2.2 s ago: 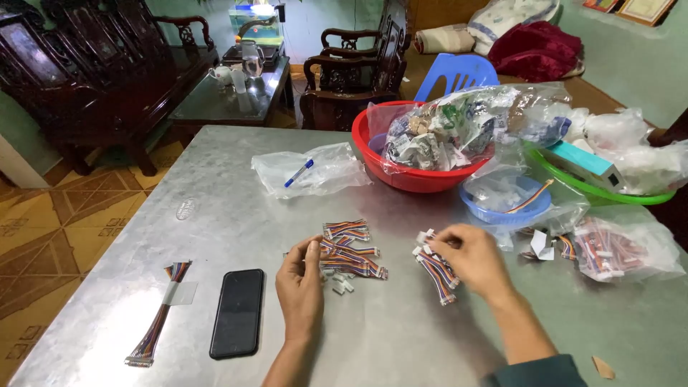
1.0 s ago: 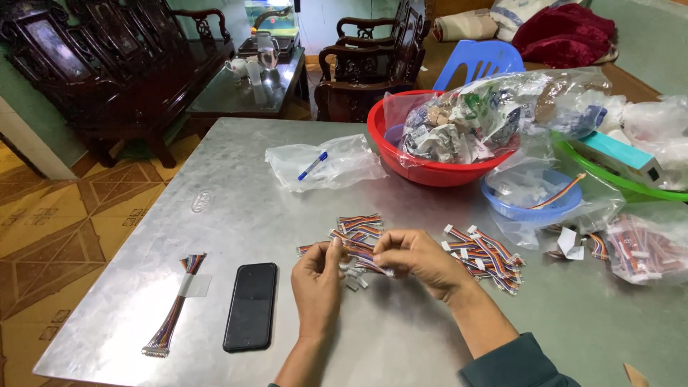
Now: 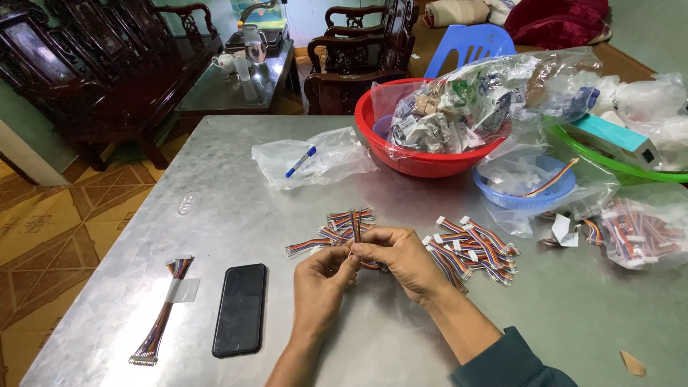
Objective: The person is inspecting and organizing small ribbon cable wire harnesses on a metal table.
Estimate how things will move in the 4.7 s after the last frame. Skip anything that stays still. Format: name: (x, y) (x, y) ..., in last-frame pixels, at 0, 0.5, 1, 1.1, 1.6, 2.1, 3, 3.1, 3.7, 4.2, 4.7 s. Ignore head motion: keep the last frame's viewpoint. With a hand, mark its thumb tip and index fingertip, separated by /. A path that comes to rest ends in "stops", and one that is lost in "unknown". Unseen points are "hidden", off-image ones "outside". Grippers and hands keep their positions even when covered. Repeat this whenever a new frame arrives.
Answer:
multicolored ribbon wire harness: (357, 234) (356, 236) (363, 241) (360, 245) (353, 250) (352, 248) (365, 237) (365, 237) (362, 236) (370, 246) (348, 234)
left hand: (359, 253)/(361, 256) (358, 258)/(361, 263) (365, 260)/(364, 272) (350, 251)/(357, 248) (348, 252)/(351, 256) (351, 253)/(352, 255) (365, 261)/(366, 271) (368, 261)/(367, 270) (363, 260)/(361, 273) (371, 266)/(371, 274) (356, 254)/(357, 256)
right hand: (350, 247)/(350, 252) (352, 249)/(359, 256) (357, 242)/(368, 251) (355, 248)/(367, 255) (345, 263)/(363, 271) (347, 265)/(368, 271) (359, 238)/(369, 248) (358, 235)/(369, 246) (352, 244)/(366, 255) (371, 224)/(374, 226) (353, 248)/(357, 251)

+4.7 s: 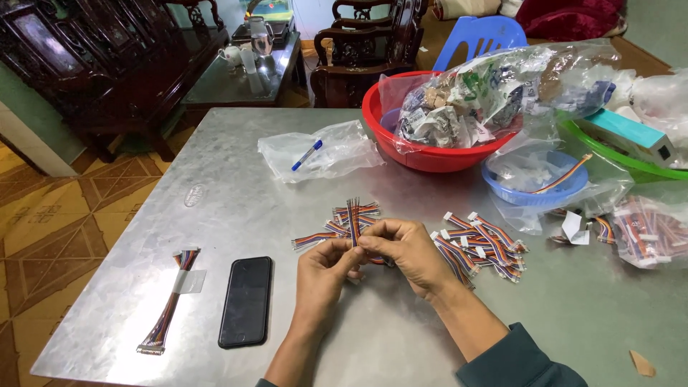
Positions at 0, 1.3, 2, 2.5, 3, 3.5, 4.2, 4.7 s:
multicolored ribbon wire harness: (355, 228) (360, 227) (365, 228) (363, 225) (360, 226) (360, 224) (388, 225) (381, 230)
left hand: (362, 248)/(363, 250) (355, 244)/(360, 251) (358, 247)/(364, 250) (357, 246)/(363, 247) (360, 247)/(362, 246) (355, 246)/(360, 247) (359, 277)/(361, 270) (355, 245)/(359, 239)
right hand: (359, 242)/(363, 246) (362, 236)/(372, 244) (357, 238)/(367, 247) (359, 238)/(371, 248) (361, 240)/(367, 245) (362, 239)/(364, 236) (376, 218)/(365, 217) (367, 231)/(374, 229)

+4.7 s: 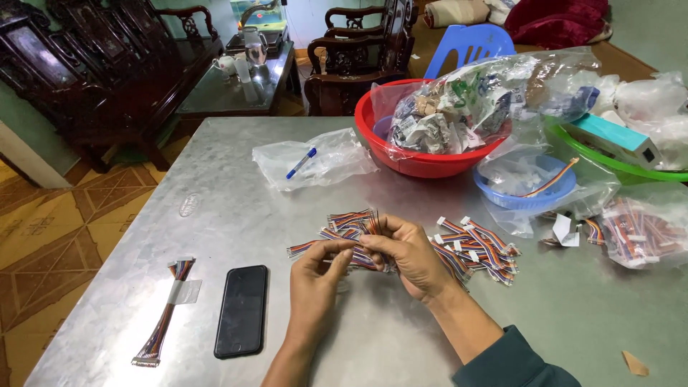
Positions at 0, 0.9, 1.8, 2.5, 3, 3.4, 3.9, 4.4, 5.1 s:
multicolored ribbon wire harness: (375, 236) (361, 241) stops
small white plastic connector housing: (345, 272) (347, 249) stops
left hand: (350, 252)/(354, 245) (343, 246)/(345, 249) (341, 246)/(344, 247) (337, 246)/(337, 232) (340, 250)/(340, 232) (341, 251)/(342, 231) (343, 250)/(342, 231) stops
right hand: (361, 238)/(368, 236) (350, 251)/(358, 253) (351, 252)/(351, 247) (351, 252)/(354, 246) (353, 255)/(357, 248) (350, 257)/(353, 249) (350, 254)/(354, 247) (348, 255)/(351, 248) (353, 252)/(353, 254)

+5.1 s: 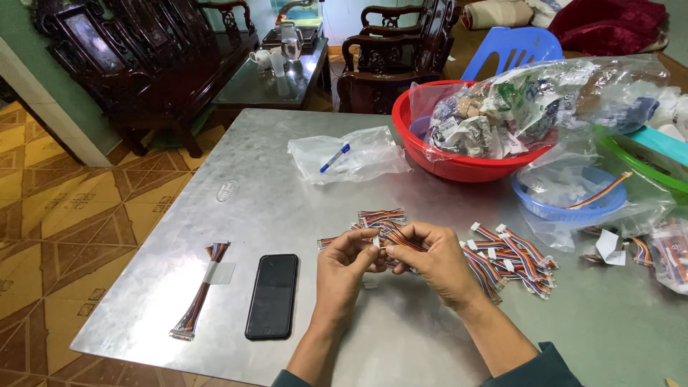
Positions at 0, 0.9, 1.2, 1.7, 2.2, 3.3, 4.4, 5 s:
right hand: (387, 248)/(387, 250) (392, 245)/(394, 249) (389, 245)/(391, 248) (387, 245)/(387, 246) (390, 248)/(398, 252) (386, 249)/(390, 255) (396, 253)/(400, 250) (398, 256)/(401, 253)

